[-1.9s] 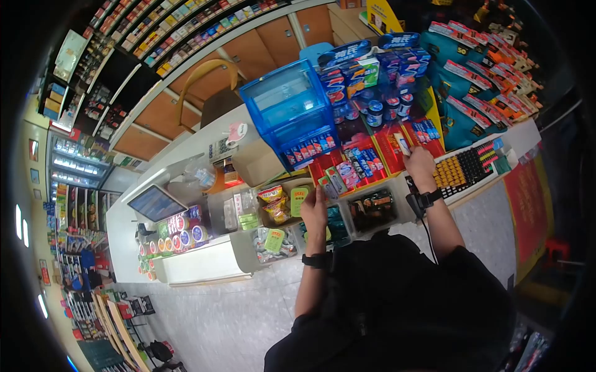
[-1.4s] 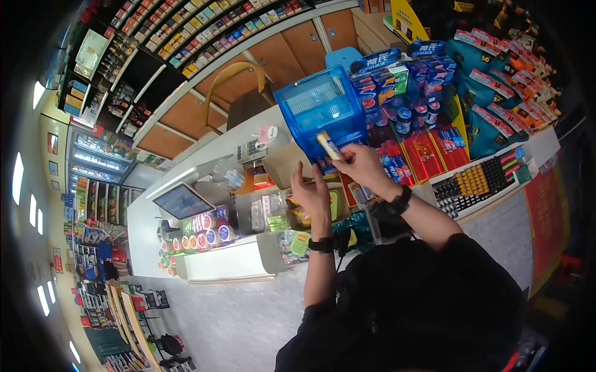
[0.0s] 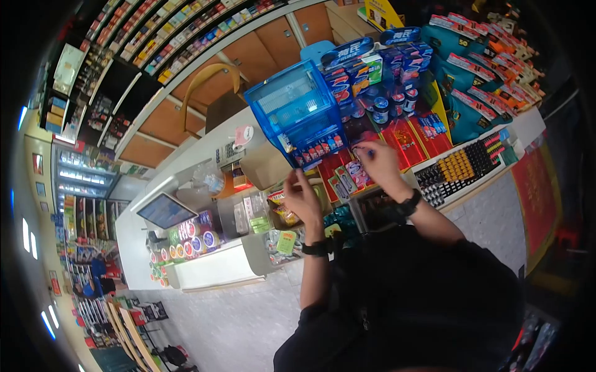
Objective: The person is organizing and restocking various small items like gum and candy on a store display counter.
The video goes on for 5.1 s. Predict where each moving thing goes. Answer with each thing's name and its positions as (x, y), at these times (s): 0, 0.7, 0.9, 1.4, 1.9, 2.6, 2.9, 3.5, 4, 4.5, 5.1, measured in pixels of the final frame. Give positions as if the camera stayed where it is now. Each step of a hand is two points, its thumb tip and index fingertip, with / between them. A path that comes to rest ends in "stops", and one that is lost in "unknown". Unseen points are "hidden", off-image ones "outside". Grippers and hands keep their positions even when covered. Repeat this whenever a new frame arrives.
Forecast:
blue and red candy stick: (382, 158) (382, 158) (382, 157) (365, 152) (295, 140) stops
blue and red candy stick: (376, 161) (376, 161) (376, 161) (376, 161) (376, 161) (376, 161) (376, 161) (378, 158) (312, 133) (301, 136) (301, 135)
left hand: (301, 171)/(295, 172) (314, 176)/(321, 186) (324, 179)/(330, 188) (332, 175)/(328, 179) (293, 151)/(298, 147) (335, 181)/(330, 183) (364, 175)/(358, 176) (373, 177)/(367, 175) (306, 156)/(317, 156) (305, 162)/(313, 160) (367, 167)/(361, 167)
right hand: (360, 150)/(361, 145) (388, 163)/(392, 158) (389, 163)/(391, 157) (372, 159)/(372, 152) (295, 137)/(297, 133) (350, 149)/(354, 143) (377, 164)/(383, 158) (381, 161)/(382, 157) (315, 137)/(316, 129) (305, 135)/(306, 129) (422, 133)/(433, 122)

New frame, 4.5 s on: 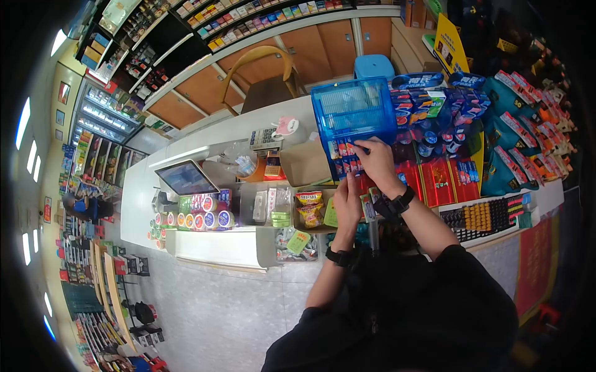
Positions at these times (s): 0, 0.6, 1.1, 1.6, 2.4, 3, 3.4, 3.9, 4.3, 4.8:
blue and red candy stick: (469, 172) (474, 169) (456, 170) (427, 182) (393, 171) (360, 145) stops
blue and red candy stick: (475, 171) (478, 170) (461, 170) (433, 181) hidden hidden hidden (422, 184) (421, 182) (375, 146)
blue and red candy stick: (465, 173) (468, 169) (450, 171) (421, 188) hidden hidden hidden (415, 192) (415, 192) hidden
blue and red candy stick: (460, 174) (462, 169) (444, 172) (413, 189) hidden hidden hidden (407, 192) stops
left hand: (348, 173)/(354, 172) (403, 194)/(396, 192) (402, 199)/(397, 200) (396, 206)/(392, 205) (376, 184)/(375, 185) (362, 158)/(357, 154) (369, 173)/(364, 170) (405, 202)/(399, 200) (404, 207)/(398, 207) (367, 180)/(377, 179)
right hand: (354, 147)/(357, 141) (457, 175)/(470, 168) (438, 183)/(451, 174) (430, 190)/(439, 184) (393, 177)/(392, 165) (365, 147)/(366, 141) (377, 158)/(377, 152) (421, 194)/(427, 188) (423, 190)/(426, 184) (378, 157)/(381, 152)

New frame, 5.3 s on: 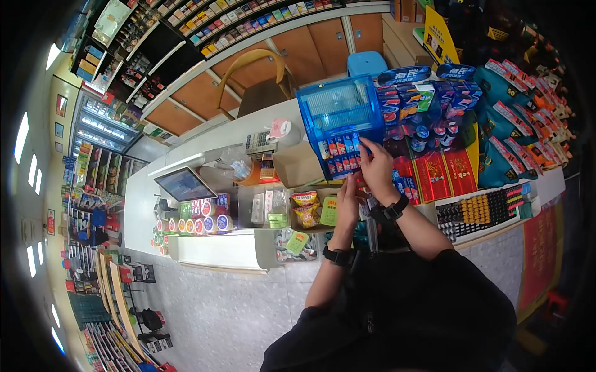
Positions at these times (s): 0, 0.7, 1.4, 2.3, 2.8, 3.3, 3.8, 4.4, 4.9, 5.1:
blue and red candy stick: hidden (409, 186) (390, 172) (365, 142) stops
left hand: (348, 173)/(363, 173) (391, 192)/(395, 198) (380, 191)/(386, 193) (352, 157)/(366, 154) (386, 187)/(390, 194) (393, 194)/(390, 196) (393, 196)/(391, 196) (392, 196)/(388, 196) (389, 194)/(389, 194) (387, 191)/(391, 193)
right hand: (362, 146)/(363, 137) (406, 188)/(415, 182) (386, 173)/(392, 163) (369, 144)/(370, 134) (401, 184)/(408, 182) (398, 194)/(403, 186) (394, 199)/(400, 190) (407, 191)/(412, 185) (401, 194)/(404, 188) (400, 196)/(404, 191)

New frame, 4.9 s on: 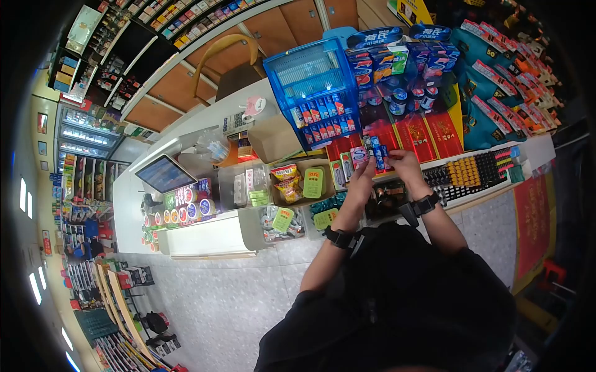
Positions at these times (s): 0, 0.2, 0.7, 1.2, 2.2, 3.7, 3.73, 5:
blue and red candy stick: (386, 157) (385, 156) (353, 117) (347, 106) (347, 101) stops
green and white gum pack: (337, 173) (337, 173) (337, 173) (337, 173) (337, 173) (326, 131) (323, 126) (285, 88)
left hand: (371, 158)/(371, 160) (367, 156)/(373, 159) (319, 124)/(349, 119) (316, 114)/(341, 110) (329, 158)/(330, 164) (336, 144)/(317, 131) (334, 139)/(314, 126) (336, 170)/(340, 170)
right hand: (384, 160)/(387, 154) (383, 162)/(387, 157) (352, 117)/(356, 108) (350, 106)/(352, 97) (377, 158)/(386, 151) (332, 132)/(334, 117) (328, 126)/(331, 112) (343, 145)/(344, 143)

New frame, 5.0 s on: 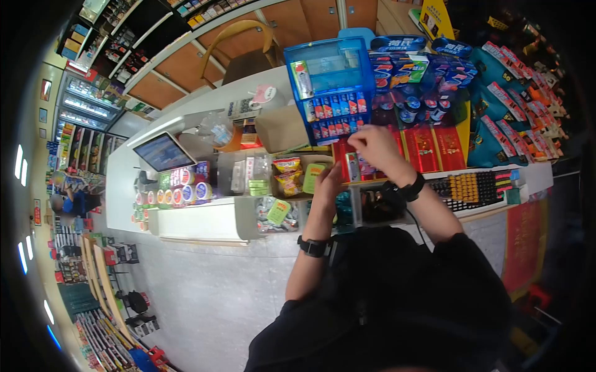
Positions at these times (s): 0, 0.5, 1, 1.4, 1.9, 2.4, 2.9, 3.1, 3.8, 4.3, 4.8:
green and white gum pack: (353, 166) (346, 169) (346, 112) (315, 75) stops
pink gum box: (366, 166) (366, 166) (366, 166) (366, 166) (366, 166) (362, 164) (360, 162) (361, 134) (340, 73) (334, 76) (334, 76)
left hand: (337, 170)/(340, 169) (337, 171)/(345, 173) (317, 145)/(335, 133) (303, 113)/(320, 103) (318, 131)/(332, 125) (349, 169)/(361, 177) (349, 171)/(361, 176) (333, 152)/(354, 149) (304, 112)/(319, 100) (324, 140)/(339, 133) (356, 155)/(365, 162)
right hand: (348, 146)/(349, 144) (350, 168)/(349, 158) (350, 108)/(355, 91) (318, 71)/(320, 56) (334, 86)/(334, 63) (370, 176)/(364, 147) (367, 175)/(361, 149) (365, 148)/(367, 115) (344, 92)/(344, 54) (353, 101)/(354, 74) (371, 163)/(383, 158)

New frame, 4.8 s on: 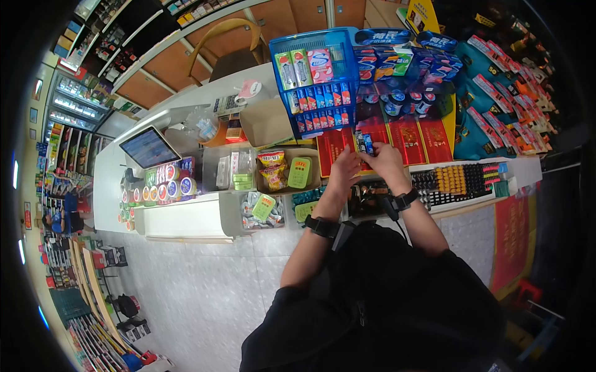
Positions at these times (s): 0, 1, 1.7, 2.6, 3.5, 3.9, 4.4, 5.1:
pair of black and blue Halls sticks: (364, 144) (338, 44) (341, 56) stops
left hand: (345, 146)/(354, 154) (302, 86)/(345, 82) (306, 88)/(341, 85) (315, 184)/(309, 201) (392, 197)/(388, 213) (438, 204)/(431, 219) (432, 217)/(425, 236) (399, 225)/(394, 242)
right hand: (360, 155)/(372, 150) (340, 57)/(353, 49) (348, 70)/(362, 60) (370, 179)/(378, 187) (431, 191)/(438, 196) (467, 197)/(474, 204) (471, 192)/(467, 204) (438, 176)/(444, 182)

